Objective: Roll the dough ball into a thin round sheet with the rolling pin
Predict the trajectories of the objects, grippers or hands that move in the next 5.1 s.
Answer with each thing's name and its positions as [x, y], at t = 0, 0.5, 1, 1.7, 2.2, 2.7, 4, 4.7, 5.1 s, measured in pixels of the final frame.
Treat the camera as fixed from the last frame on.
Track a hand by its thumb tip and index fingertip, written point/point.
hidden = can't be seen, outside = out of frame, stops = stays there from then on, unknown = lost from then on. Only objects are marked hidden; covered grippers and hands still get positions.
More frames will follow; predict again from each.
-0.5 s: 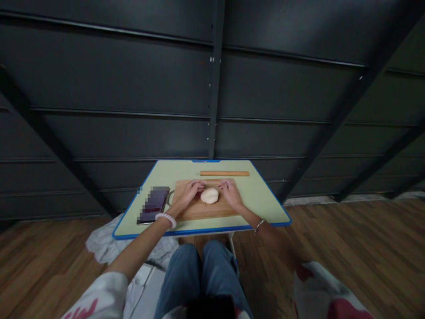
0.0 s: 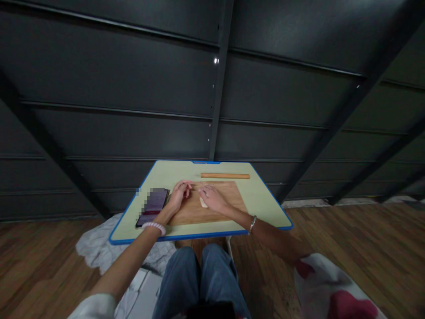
pale piece of dough: [205, 201] [201, 201] [210, 192] [208, 198] [207, 199] [212, 189] [215, 192] [210, 191] [203, 194]
right hand: [199, 192]/[195, 194] [190, 190]/[193, 193] [213, 180]/[210, 186] [201, 191]/[198, 197] [195, 191]/[204, 200] [214, 177]/[216, 182] [206, 180]/[210, 189] [212, 185]/[206, 183] [192, 194]/[196, 197]

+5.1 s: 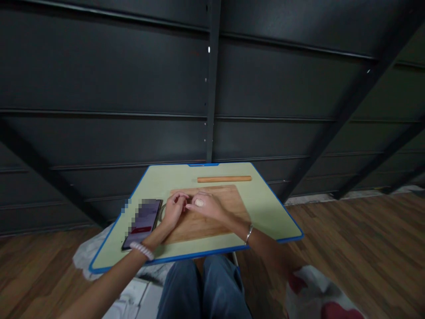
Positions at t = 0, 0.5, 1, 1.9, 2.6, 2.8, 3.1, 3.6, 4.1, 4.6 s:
pale piece of dough: [200, 204] [201, 197] [206, 201] [208, 193] [206, 214] [205, 207] [211, 208] [209, 208] [205, 211] [210, 207]
right hand: [187, 206]/[192, 207] [201, 182]/[200, 193] [206, 194]/[201, 193] [214, 178]/[208, 187] [197, 215]/[202, 210] [197, 204]/[200, 204] [208, 197]/[202, 199] [202, 210]/[196, 211] [194, 198]/[198, 208] [209, 193]/[210, 195]

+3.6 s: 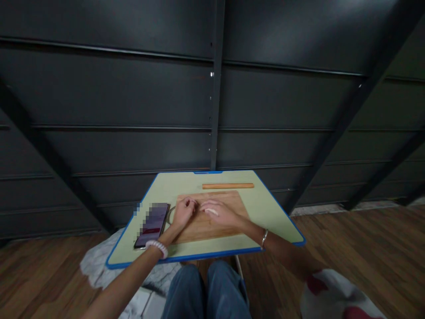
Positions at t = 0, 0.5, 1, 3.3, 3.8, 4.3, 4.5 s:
left hand: [193, 203]/[194, 207] [193, 202]/[195, 206] [193, 203]/[195, 207] [202, 202]/[203, 201] [220, 215]/[222, 209] stops
right hand: [206, 213]/[200, 214] [199, 202]/[202, 212] [212, 197]/[213, 200] unknown

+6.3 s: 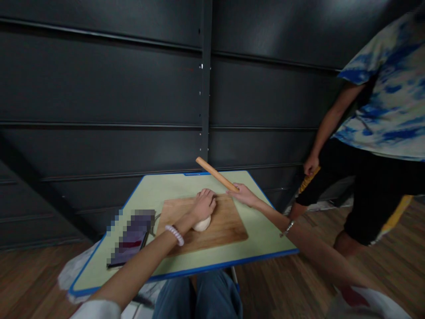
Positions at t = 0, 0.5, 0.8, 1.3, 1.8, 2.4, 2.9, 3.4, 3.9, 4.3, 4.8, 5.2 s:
wooden rolling pin: [220, 178] [211, 204] [204, 211] [202, 213] [203, 218] [207, 220] [206, 210] [205, 207] [205, 213] [206, 220] [205, 229] [204, 224]
left hand: [214, 199]/[215, 199] [199, 194]/[200, 194] [193, 208]/[190, 206] [193, 217]/[187, 213] [191, 224]/[193, 215] [200, 223]/[195, 215] [202, 212]/[205, 199] [201, 200]/[200, 191] [199, 210]/[197, 199] [198, 223]/[197, 207] [193, 235]/[198, 219] [187, 232]/[197, 218]
right hand: [227, 191]/[228, 191] [225, 215]/[227, 204] [215, 219]/[216, 206] [219, 207]/[220, 204] [220, 215]/[221, 214] [216, 219]/[210, 209] [205, 202]/[203, 201] [205, 197]/[205, 196] [208, 205]/[207, 200] [209, 217]/[207, 205] [213, 232]/[210, 221] [214, 229]/[212, 219]

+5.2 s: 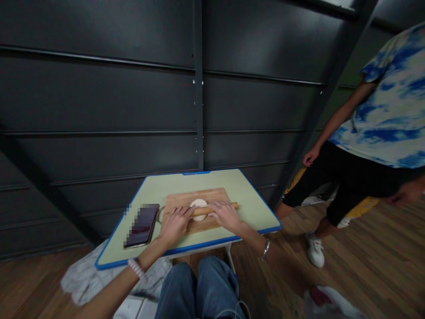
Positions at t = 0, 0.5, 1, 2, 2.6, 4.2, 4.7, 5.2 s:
pale piece of dough: [199, 209] [200, 211] [198, 206] [199, 209] [199, 210] [203, 209] [188, 199] [192, 204]
wooden rolling pin: [202, 211] [201, 205] [200, 200] [202, 207] [201, 216] [221, 194] stops
left hand: [188, 218]/[196, 207] [197, 204]/[187, 209] [193, 193]/[189, 195] [193, 204]/[189, 194] [188, 220]/[191, 210] [207, 216]/[207, 201] [189, 190]/[191, 192] unknown
right hand: [210, 215]/[208, 208] [205, 200]/[209, 200] [203, 191]/[205, 193] [205, 202]/[205, 196] [213, 218]/[204, 210] [222, 190]/[221, 195] stops

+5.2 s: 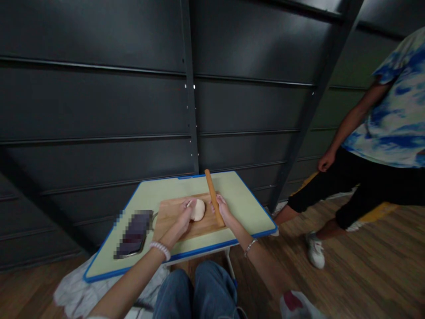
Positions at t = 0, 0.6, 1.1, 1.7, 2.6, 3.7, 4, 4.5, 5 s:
pale piece of dough: [185, 210] [190, 216] [190, 216] [191, 213] [191, 215] [189, 213] [189, 212] [191, 217] [190, 216]
wooden rolling pin: [214, 198] [212, 199] [192, 212] [193, 215] [190, 205] [192, 221] [193, 220] [192, 208] [190, 206]
right hand: [216, 194]/[215, 199] [209, 199]/[211, 200] [199, 216]/[194, 208] [200, 212]/[196, 203] [195, 192]/[197, 189] [205, 222]/[199, 212] [205, 220]/[199, 211] [196, 198]/[194, 192] [196, 194]/[197, 192]

